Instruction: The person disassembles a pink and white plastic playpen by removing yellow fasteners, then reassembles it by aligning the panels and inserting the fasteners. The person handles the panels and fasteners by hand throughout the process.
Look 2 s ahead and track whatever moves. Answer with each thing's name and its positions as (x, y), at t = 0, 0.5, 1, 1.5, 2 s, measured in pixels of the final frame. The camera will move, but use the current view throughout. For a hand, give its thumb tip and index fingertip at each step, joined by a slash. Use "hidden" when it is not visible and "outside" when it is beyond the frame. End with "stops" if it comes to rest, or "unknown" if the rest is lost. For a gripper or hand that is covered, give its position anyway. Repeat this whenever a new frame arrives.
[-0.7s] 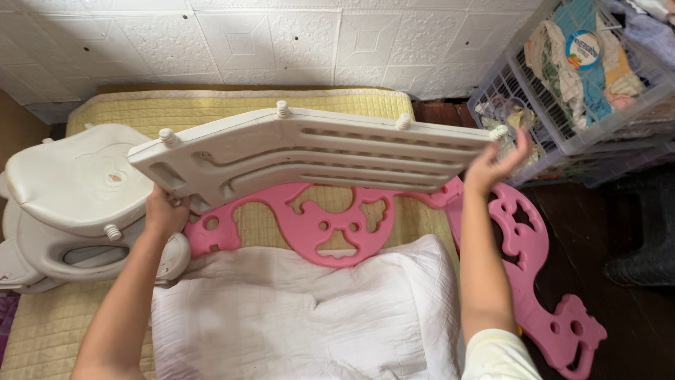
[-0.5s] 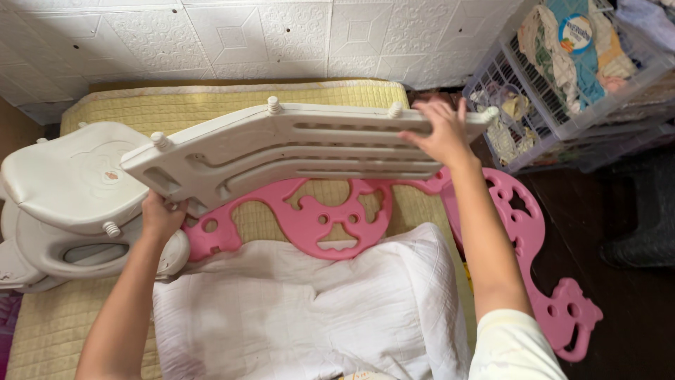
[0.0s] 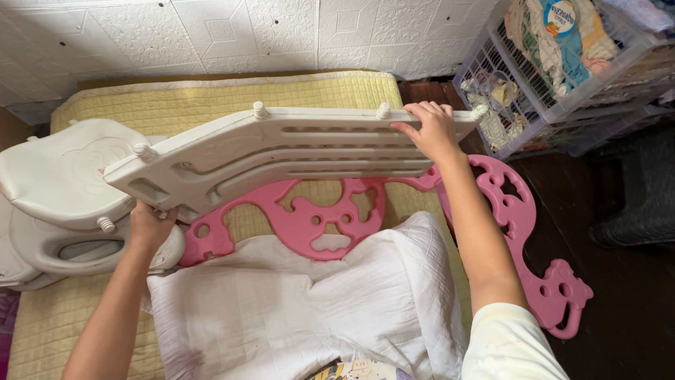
white slotted plastic panel: (290, 153) (279, 151) (274, 146) (279, 143) (281, 145)
left hand: (176, 208)/(156, 196) (247, 105)/(229, 83) (260, 99)/(243, 113) (265, 99)/(248, 113) (266, 103)/(249, 113)
right hand: (392, 127)/(405, 111) (421, 138)/(425, 112) (464, 194)/(477, 173) (442, 225)/(464, 201) (477, 219)/(506, 201)

